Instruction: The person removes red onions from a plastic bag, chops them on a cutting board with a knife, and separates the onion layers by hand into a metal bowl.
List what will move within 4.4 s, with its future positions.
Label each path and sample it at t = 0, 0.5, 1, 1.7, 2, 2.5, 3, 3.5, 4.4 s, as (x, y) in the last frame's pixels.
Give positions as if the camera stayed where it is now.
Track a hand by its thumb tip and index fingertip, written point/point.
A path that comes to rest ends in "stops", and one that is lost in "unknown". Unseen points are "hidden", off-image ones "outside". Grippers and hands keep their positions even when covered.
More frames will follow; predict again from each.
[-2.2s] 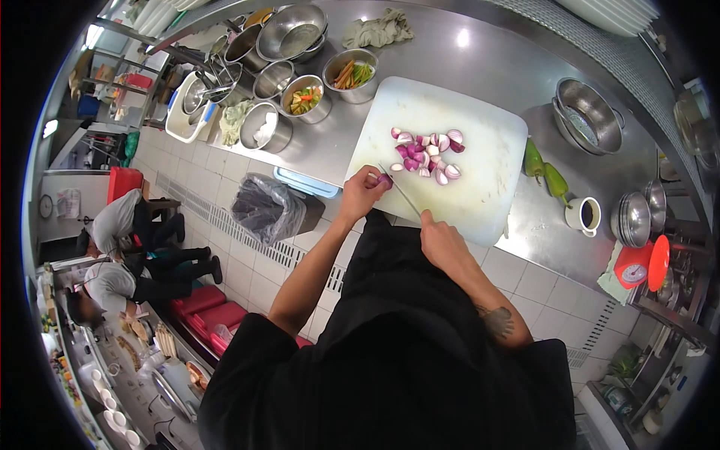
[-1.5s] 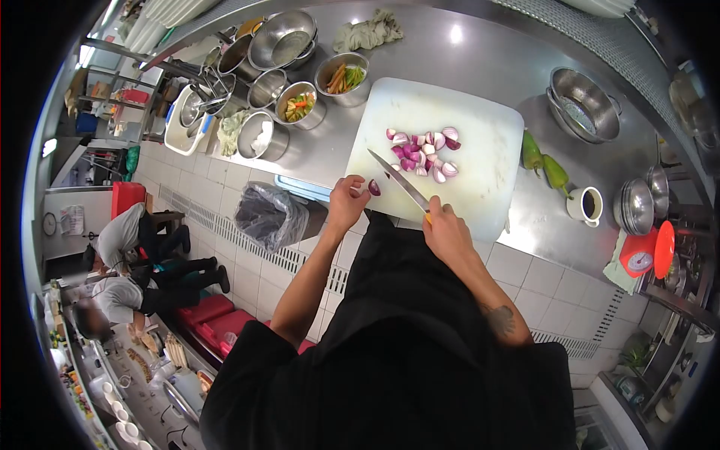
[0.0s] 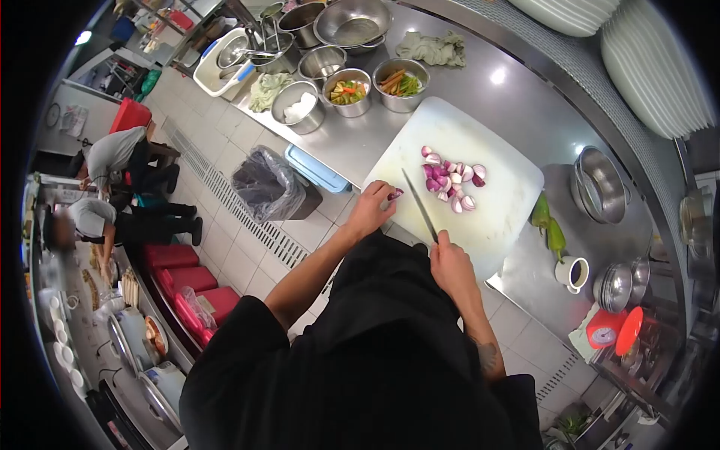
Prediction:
knife with orange handle: (425, 216) (419, 226) (418, 220) (500, 204) (510, 208) (498, 198) stops
metal bowl with white lining: (298, 107) (298, 107) (298, 107) (298, 107) (298, 107) (298, 107) (298, 107) (298, 107) (333, 128)
red onion piece: (395, 193) (396, 193) (400, 191) (413, 194) (414, 186) (409, 191) stops
left hand: (394, 204)/(395, 191) (392, 202)/(394, 194) (392, 199)/(392, 193) (410, 196)/(413, 186) (416, 184)/(417, 173) (359, 141)/(357, 140) (290, 72)/(281, 73) (299, 73)/(292, 74) (302, 132)/(303, 129)
right hand: (435, 245)/(442, 243) (429, 255)/(436, 249) (426, 240)/(432, 238) (490, 229)/(503, 224) (494, 231)/(505, 231) (476, 254)/(490, 249) (467, 224)/(472, 219) (443, 206)/(445, 200) (422, 198)/(419, 189)

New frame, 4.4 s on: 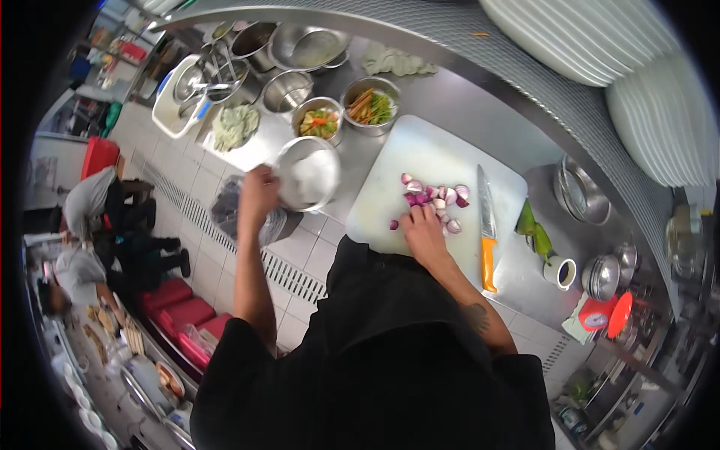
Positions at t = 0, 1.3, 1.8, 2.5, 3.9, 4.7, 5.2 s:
metal bowl with white lining: (307, 173) (374, 185) stops
red onion piece: hidden (393, 203) (393, 204) (395, 207) (397, 217) stops
left hand: (276, 182)/(275, 177) (384, 203)/(392, 197) (385, 207)/(390, 199) (390, 219)/(396, 198) (390, 226)/(399, 205) (390, 220)/(396, 203) (388, 215)/(394, 202)
right hand: (408, 230)/(404, 221) (395, 215)/(399, 198) (396, 214)/(400, 195) (397, 216)/(400, 199) (404, 217)/(407, 209) (401, 221)/(402, 209) (398, 220)/(399, 209)

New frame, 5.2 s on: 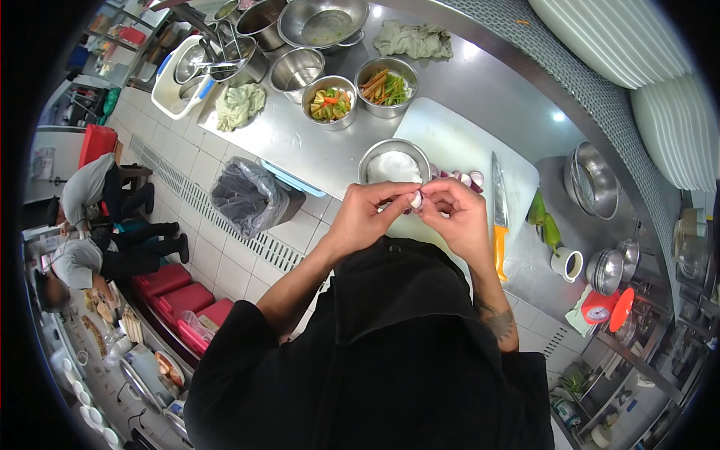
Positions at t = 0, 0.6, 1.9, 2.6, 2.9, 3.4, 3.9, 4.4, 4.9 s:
red onion piece: (416, 200) (412, 194) (396, 187) (396, 187) (400, 190) (399, 191) (399, 191) (396, 187) hidden
left hand: (411, 199)/(417, 185) (410, 196)/(412, 186) (391, 189)/(393, 179) (391, 189)/(394, 179) (393, 191)/(396, 181) (395, 202)/(401, 183) (396, 200)/(401, 183) (388, 189)/(394, 181) (348, 161)/(354, 158)
right hand: (421, 205)/(423, 193) (415, 200)/(416, 189) (401, 194)/(399, 185) (399, 197)/(400, 185) (396, 196)/(402, 188) (403, 197)/(403, 188) (401, 193)/(404, 190) (397, 190)/(407, 190) (420, 215)/(425, 210)

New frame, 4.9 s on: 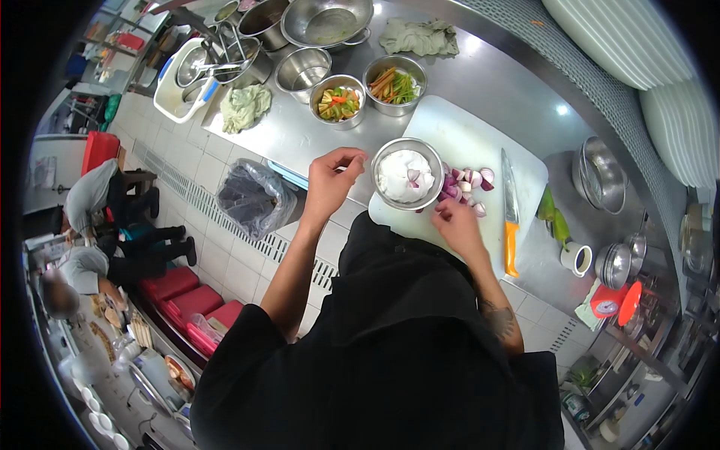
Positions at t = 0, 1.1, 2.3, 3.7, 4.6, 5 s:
red onion piece: hidden (419, 217) (421, 180) (411, 172) (420, 179) (419, 173)
left hand: (361, 161)/(367, 158) (411, 220)/(415, 203) (418, 185)/(423, 170) (408, 175)/(411, 164) (413, 181)/(418, 167) (413, 178)/(417, 164)
right hand: (433, 213)/(438, 209) (423, 230)/(426, 206) (425, 191)/(431, 172) (412, 186)/(411, 170) (420, 182)/(426, 169) (419, 180)/(425, 167)

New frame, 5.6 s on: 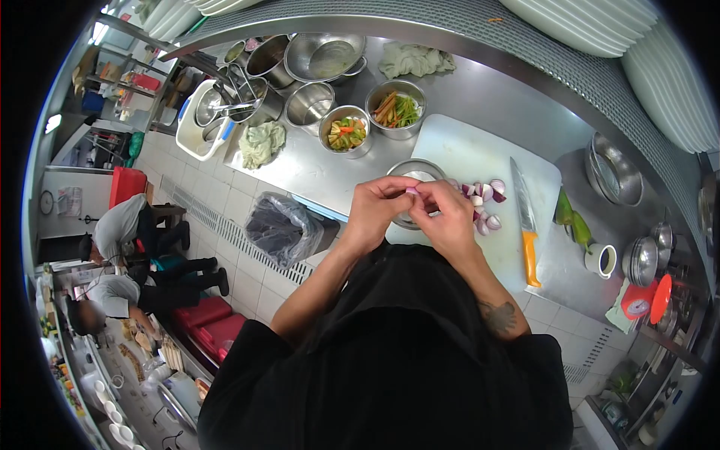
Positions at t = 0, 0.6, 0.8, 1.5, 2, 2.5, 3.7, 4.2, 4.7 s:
red onion piece: hidden hidden hidden (484, 194) (431, 201) (416, 207) (414, 194) hidden hidden
red onion piece: hidden hidden hidden hidden hidden hidden hidden (498, 203) (453, 204)
left hand: (411, 199)/(418, 184) (395, 198)/(406, 187) (376, 188)/(387, 183) (403, 198)/(411, 191) (422, 207)/(427, 195) (412, 214)/(417, 206) (410, 203)/(413, 190) (401, 193)/(402, 185) (435, 213)/(439, 196)
right hand: (415, 199)/(418, 189) (435, 197)/(438, 192) (490, 179)/(491, 172) (490, 199)/(491, 189) (443, 208)/(440, 190) (425, 211)/(419, 193) (443, 193)/(440, 188) (491, 207)/(501, 202) (463, 203)/(457, 190)

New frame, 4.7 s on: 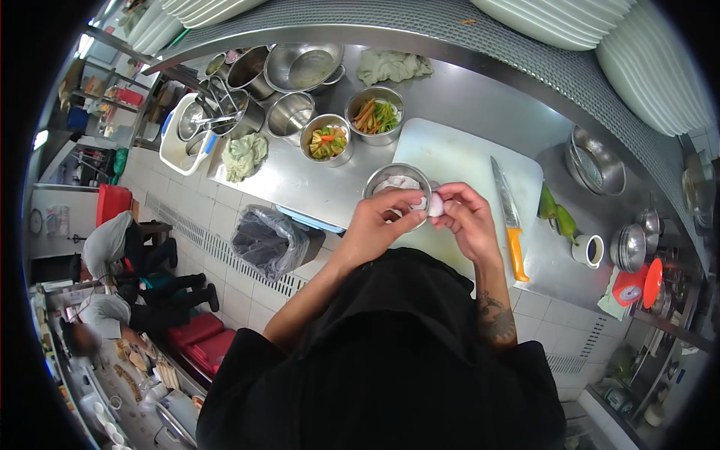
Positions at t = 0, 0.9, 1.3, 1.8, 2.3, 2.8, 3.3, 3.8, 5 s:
red onion piece: (435, 205) (412, 207) (411, 209) (408, 210) (411, 207) (403, 205) (404, 205) (407, 204) (398, 214)
left hand: (419, 215)/(421, 198) (399, 210)/(404, 201) (404, 221)/(403, 205) (400, 218)/(400, 208) (396, 208)/(399, 192) (395, 205)/(398, 194) (395, 204)/(398, 195) (399, 204)/(404, 198) (392, 210)/(397, 204)
right hand: (446, 203)/(438, 191) (414, 213)/(409, 193) (412, 213)/(407, 197) (412, 216)/(404, 198) (413, 216)/(411, 195) (407, 218)/(404, 195) (407, 215)/(403, 194) (410, 210)/(407, 191) (407, 217)/(404, 202)

